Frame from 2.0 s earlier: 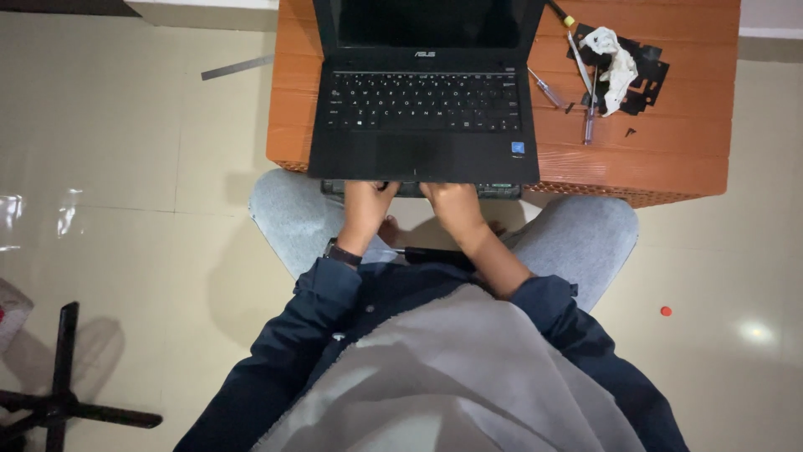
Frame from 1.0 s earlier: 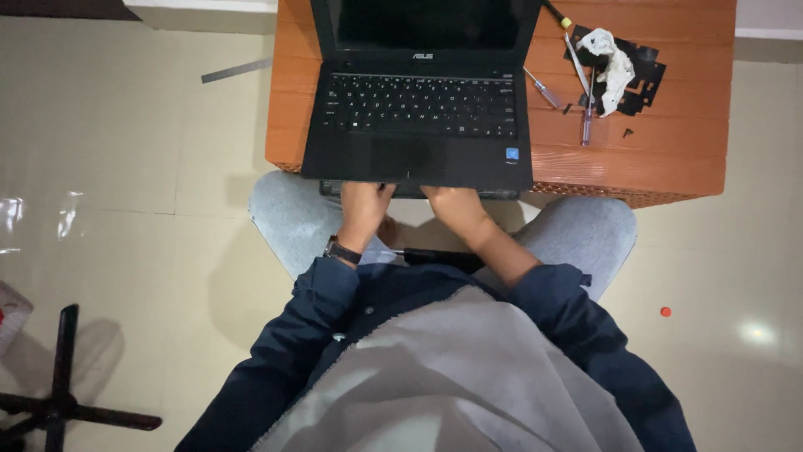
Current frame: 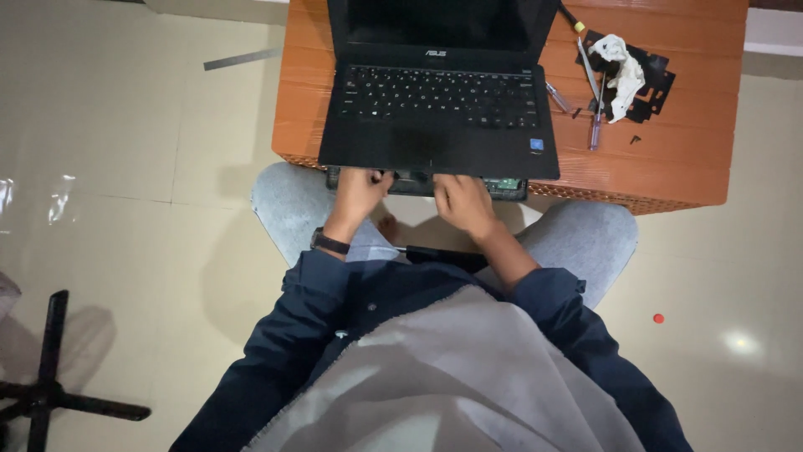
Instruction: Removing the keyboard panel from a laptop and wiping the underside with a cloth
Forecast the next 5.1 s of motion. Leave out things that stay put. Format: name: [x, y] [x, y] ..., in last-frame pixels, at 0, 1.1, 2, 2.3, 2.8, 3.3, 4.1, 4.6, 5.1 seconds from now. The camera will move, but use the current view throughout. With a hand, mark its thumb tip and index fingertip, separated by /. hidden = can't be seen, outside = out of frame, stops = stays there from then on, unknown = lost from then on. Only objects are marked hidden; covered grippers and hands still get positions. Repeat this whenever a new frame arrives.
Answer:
black laptop keyboard panel: [439, 119] [438, 125] [532, 88] [607, 94] [623, 99] [610, 120] [535, 305] [543, 260] [488, 183]
left hand: [390, 174]/[388, 162] [396, 178]/[386, 157] [400, 187]/[400, 164] [408, 186]/[408, 158] [408, 186]/[401, 154] [368, 161]/[363, 130] [352, 165]/[362, 142] [442, 263]/[424, 176] [405, 230]/[424, 191]
right hand: [444, 187]/[431, 170] [443, 165]/[420, 167] [559, 183]/[525, 178] [629, 181]/[610, 162] [634, 185]/[614, 171] [589, 202]/[574, 196] [522, 217]/[503, 209] [535, 217]/[525, 202] [541, 213]/[553, 197]

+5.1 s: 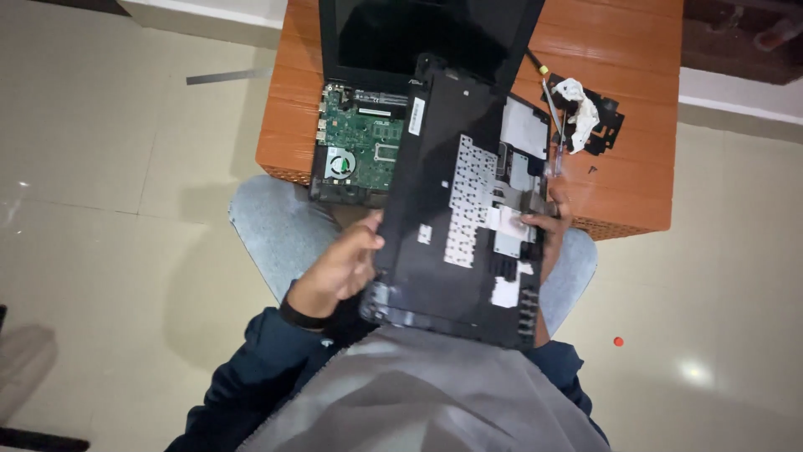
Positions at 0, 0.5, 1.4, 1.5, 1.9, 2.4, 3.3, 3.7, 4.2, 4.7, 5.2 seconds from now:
black laptop keyboard panel: [464, 203] [415, 183] [334, 129] [323, 130] [345, 145] [414, 161] [432, 181] [429, 185] [428, 198] stops
white crumpled cloth: [580, 113] [580, 113] [580, 113] [580, 113] [638, 126] [485, 132] [363, 192] [373, 168] [359, 193] [355, 205] [361, 194]
left hand: [387, 244]/[405, 208] [321, 244]/[343, 195] [256, 178]/[264, 160] [247, 182]/[258, 168] [269, 200]/[266, 171] [338, 203]/[345, 189] [328, 205]/[348, 185] [314, 205]/[344, 185] [297, 199]/[343, 185] [290, 197]/[337, 174] [290, 198]/[336, 174]
right hand: [512, 234]/[522, 219] [523, 235]/[484, 250] [580, 133]/[582, 101] [585, 129]/[583, 95] [630, 133]/[641, 131] [466, 156]/[481, 115] [374, 211]/[355, 197] [381, 203]/[362, 179] [366, 217]/[343, 192] [365, 224]/[341, 200] [369, 217]/[344, 190]

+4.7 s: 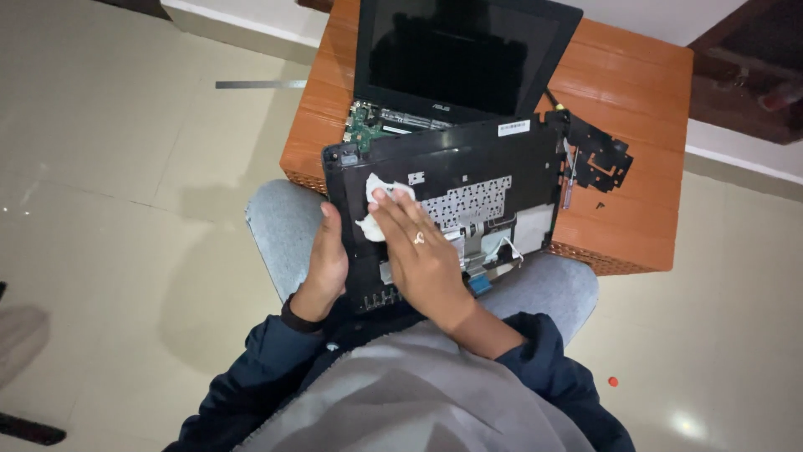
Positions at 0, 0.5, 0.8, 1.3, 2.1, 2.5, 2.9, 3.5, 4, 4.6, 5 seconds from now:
black laptop keyboard panel: [447, 213] [447, 209] [443, 207] [444, 208] [446, 213] [435, 198] [440, 213] stops
white crumpled cloth: [383, 207] [390, 198] [377, 209] [384, 187] [386, 189] [363, 224] [369, 206] [384, 178] [382, 186] [381, 203] [387, 197]
right hand: [388, 228]/[370, 202] [392, 221]/[373, 193] [385, 232]/[362, 206] [390, 214]/[366, 185] [390, 213]/[368, 188] [371, 245]/[348, 224] [376, 231]/[355, 204] [390, 206]/[365, 176] [389, 217]/[362, 188] [391, 223]/[364, 195] [398, 218]/[371, 191]

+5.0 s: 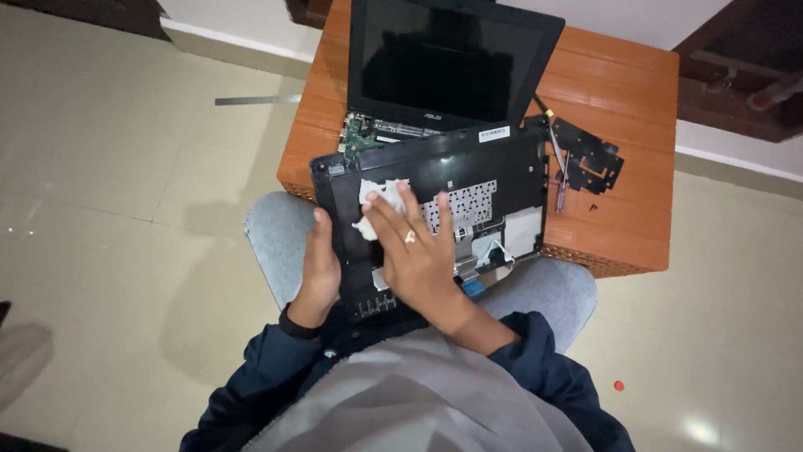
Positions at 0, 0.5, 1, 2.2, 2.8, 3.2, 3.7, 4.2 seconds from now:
black laptop keyboard panel: [437, 217] [435, 215] [434, 215] [447, 226] [432, 225] [440, 224] [445, 239] [452, 236]
white crumpled cloth: [379, 207] [387, 188] [379, 192] [373, 207] [369, 249] [374, 251] [377, 232] [381, 211]
left hand: [309, 202]/[351, 186] [307, 201]/[351, 185] [307, 203]/[354, 187] [331, 205]/[373, 200] [324, 205]/[365, 198] [328, 207]/[370, 200] [342, 219]/[380, 216] [342, 211]/[383, 211]
right hand: [391, 227]/[364, 202] [394, 212]/[368, 186] [385, 217]/[364, 192] [376, 218]/[372, 202] [376, 250]/[368, 237] [368, 258]/[372, 240] [379, 236]/[374, 219] [384, 215]/[378, 198]

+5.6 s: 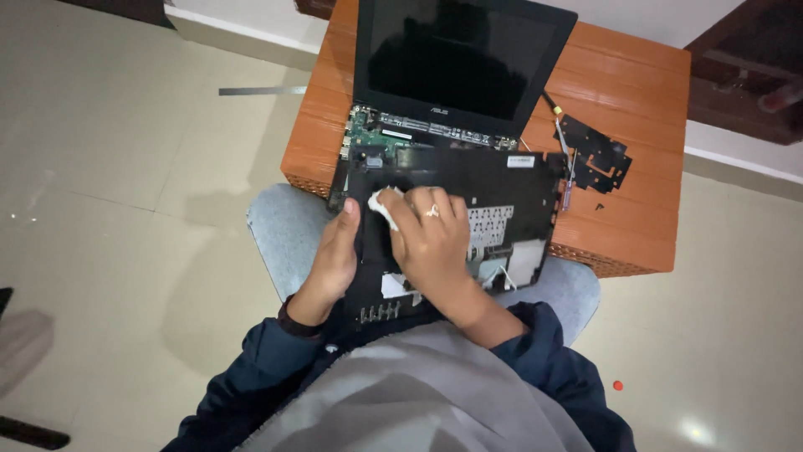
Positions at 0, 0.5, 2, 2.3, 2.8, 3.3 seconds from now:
white crumpled cloth: [383, 207] [388, 207] [379, 232] [386, 201] [386, 208] [380, 219]
right hand: [393, 208]/[380, 198] [395, 211]/[385, 197] [373, 237]/[377, 223] [379, 209]/[382, 192] [383, 218]/[380, 204] [380, 228]/[376, 215]

